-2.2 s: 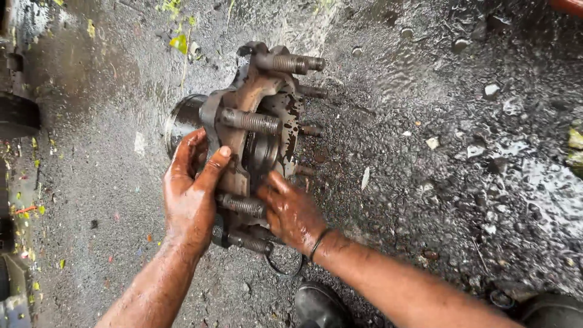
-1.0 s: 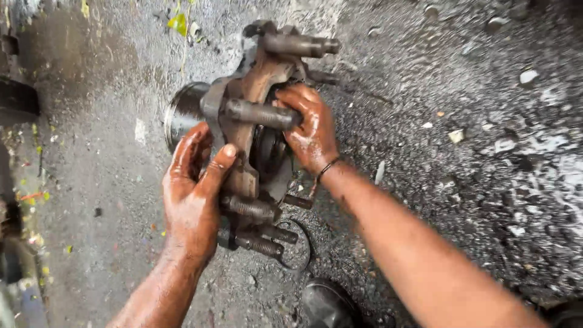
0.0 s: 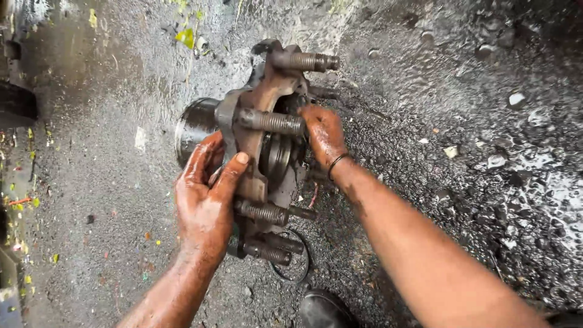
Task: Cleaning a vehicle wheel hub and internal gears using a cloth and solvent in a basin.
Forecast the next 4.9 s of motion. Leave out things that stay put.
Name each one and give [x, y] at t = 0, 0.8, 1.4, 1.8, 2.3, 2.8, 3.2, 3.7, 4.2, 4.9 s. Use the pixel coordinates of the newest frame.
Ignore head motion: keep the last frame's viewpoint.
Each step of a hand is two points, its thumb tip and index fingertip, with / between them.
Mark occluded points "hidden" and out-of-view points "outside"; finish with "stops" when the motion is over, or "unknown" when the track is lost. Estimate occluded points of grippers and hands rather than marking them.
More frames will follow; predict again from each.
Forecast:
metal wheel hub with threaded studs: [251, 144] [245, 149] [253, 144] [249, 142] [249, 139] [247, 143] [250, 133] [249, 130] [240, 141] [246, 158]
dark greasy cloth: [293, 106] [276, 168] [285, 176] [299, 187] [276, 145] [288, 100] [293, 93] [300, 96] [281, 188] [409, 52]
right hand: [301, 115]/[297, 112] [288, 151]/[279, 147] [285, 212]/[274, 184] [306, 192]/[302, 178] [275, 182]/[269, 159] [283, 120]/[289, 100] [291, 108]/[299, 86] [301, 114]/[305, 100] [283, 193]/[286, 187] [435, 32]/[404, 27]

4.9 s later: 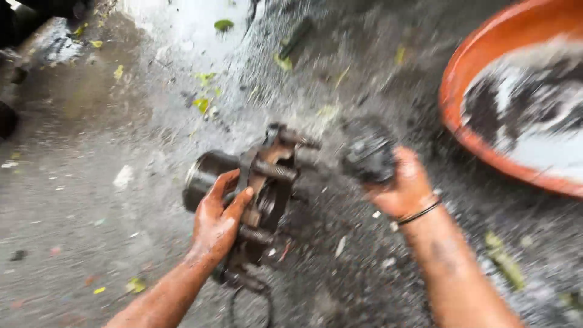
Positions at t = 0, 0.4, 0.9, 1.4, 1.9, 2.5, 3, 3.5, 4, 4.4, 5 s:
metal wheel hub with threaded studs: [253, 196] [237, 207] [235, 198] [228, 205] [225, 197] [245, 186] [245, 186] [246, 185] [248, 183] [248, 183] [244, 185]
dark greasy cloth: [368, 151] [524, 39] outside [548, 72] [540, 91] [535, 100] [524, 126] [532, 129] [527, 138] [528, 119] outside
left hand: [249, 193]/[239, 173] [235, 206]/[223, 186] [219, 220]/[207, 203] [207, 233]/[189, 217] [207, 223]/[191, 208] [235, 203]/[219, 189] [236, 201]/[219, 188] [235, 200]/[219, 186] [239, 198]/[224, 184] [240, 198]/[226, 184] [233, 202]/[217, 188]
right hand: [382, 144]/[366, 138] [526, 21]/[507, 22] [535, 85]/[555, 68] [530, 100]/[528, 90] [550, 87]/[556, 68] [528, 106]/[548, 104] [522, 136]/[517, 118] [532, 134]/[537, 121] [523, 144]/[513, 131] [517, 122]/[513, 109] outside

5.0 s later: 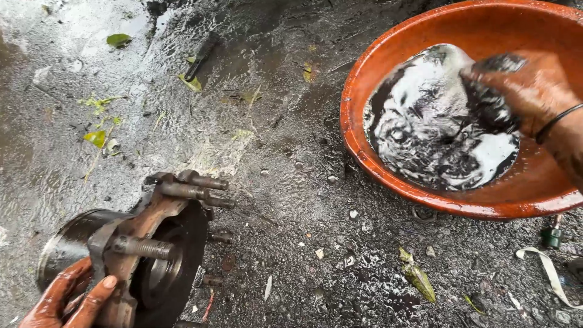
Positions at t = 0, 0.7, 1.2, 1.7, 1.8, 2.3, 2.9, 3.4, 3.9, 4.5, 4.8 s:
metal wheel hub with threaded studs: [129, 253] [130, 252] [130, 255] [126, 257] [123, 256] [115, 262] [154, 250] [170, 232] [166, 235] [153, 231] [159, 216]
dark greasy cloth: [492, 91] [456, 135] [471, 125] [461, 100] [462, 89] [459, 62] [322, 179] [220, 198] [195, 252] [214, 262] [196, 210]
left hand: [110, 281]/[90, 263] [109, 283]/[87, 266] [110, 282]/[92, 264] [103, 284]/[82, 266] [100, 283]/[82, 266] [95, 296]/[70, 278] [149, 254]/[137, 229] [157, 241]/[142, 220] [151, 242]/[140, 222] [135, 239]/[120, 218] [144, 229]/[133, 209]
right hand: [473, 82]/[482, 78] [464, 110]/[456, 111] [470, 93]/[456, 98] [441, 110]/[437, 96] [442, 100]/[439, 89] [455, 75]/[474, 58] [324, 178]/[322, 165] [207, 219]/[213, 201] [200, 261]/[206, 236] [213, 271]/[215, 251] [197, 231]/[201, 203]

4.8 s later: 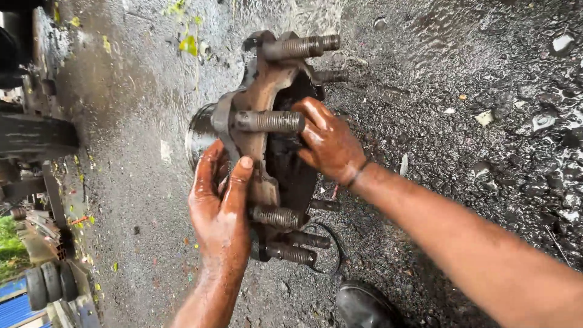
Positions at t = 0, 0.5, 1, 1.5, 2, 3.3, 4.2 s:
metal wheel hub with threaded studs: [257, 146] [257, 144] [262, 150] [268, 141] [253, 144] [251, 151] [251, 142]
dark greasy cloth: [291, 128] [303, 154] [292, 158] [289, 152] [307, 142] [322, 144] [286, 150]
right hand: [300, 150]/[295, 118] [293, 150]/[308, 143] [296, 171]/[296, 148] [305, 161]/[291, 152] [294, 155]/[307, 143] [320, 177]/[323, 155] [306, 168]/[284, 138]

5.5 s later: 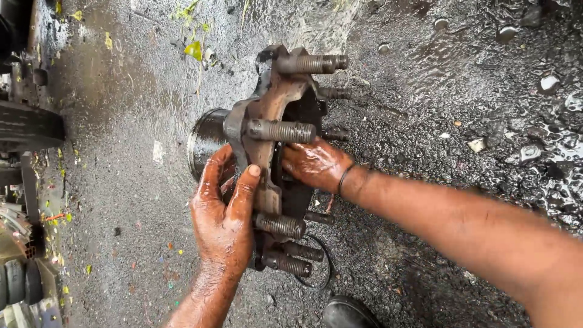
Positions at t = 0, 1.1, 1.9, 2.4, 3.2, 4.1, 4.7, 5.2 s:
dark greasy cloth: [282, 162] hidden [295, 155] [309, 165] [300, 144] [298, 193] [284, 185] [301, 112]
right hand: [306, 168]/[286, 162] [296, 147]/[283, 149] [311, 156]/[307, 126] [309, 154]/[302, 155] [311, 139]/[302, 109] [297, 214]/[287, 200] [286, 201]/[288, 148] [298, 133]/[291, 118]

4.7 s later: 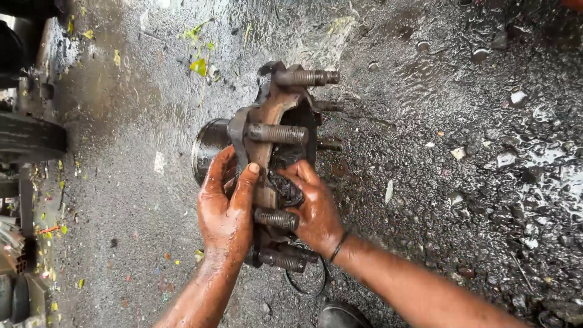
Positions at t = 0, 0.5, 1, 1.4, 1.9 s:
metal wheel hub with threaded studs: [259, 159] [264, 156] [263, 157] [266, 163] [266, 181]
dark greasy cloth: [284, 184] [301, 119] [311, 114] [306, 194] [390, 202]
left hand: [255, 167]/[242, 148] [256, 167]/[241, 146] [259, 170]/[244, 149] [261, 171]/[244, 149] [294, 184]/[267, 154]
right hand: [285, 200]/[289, 150] [298, 138]/[292, 124] [304, 131]/[306, 110] [314, 199]/[311, 179] [403, 198]/[384, 190]

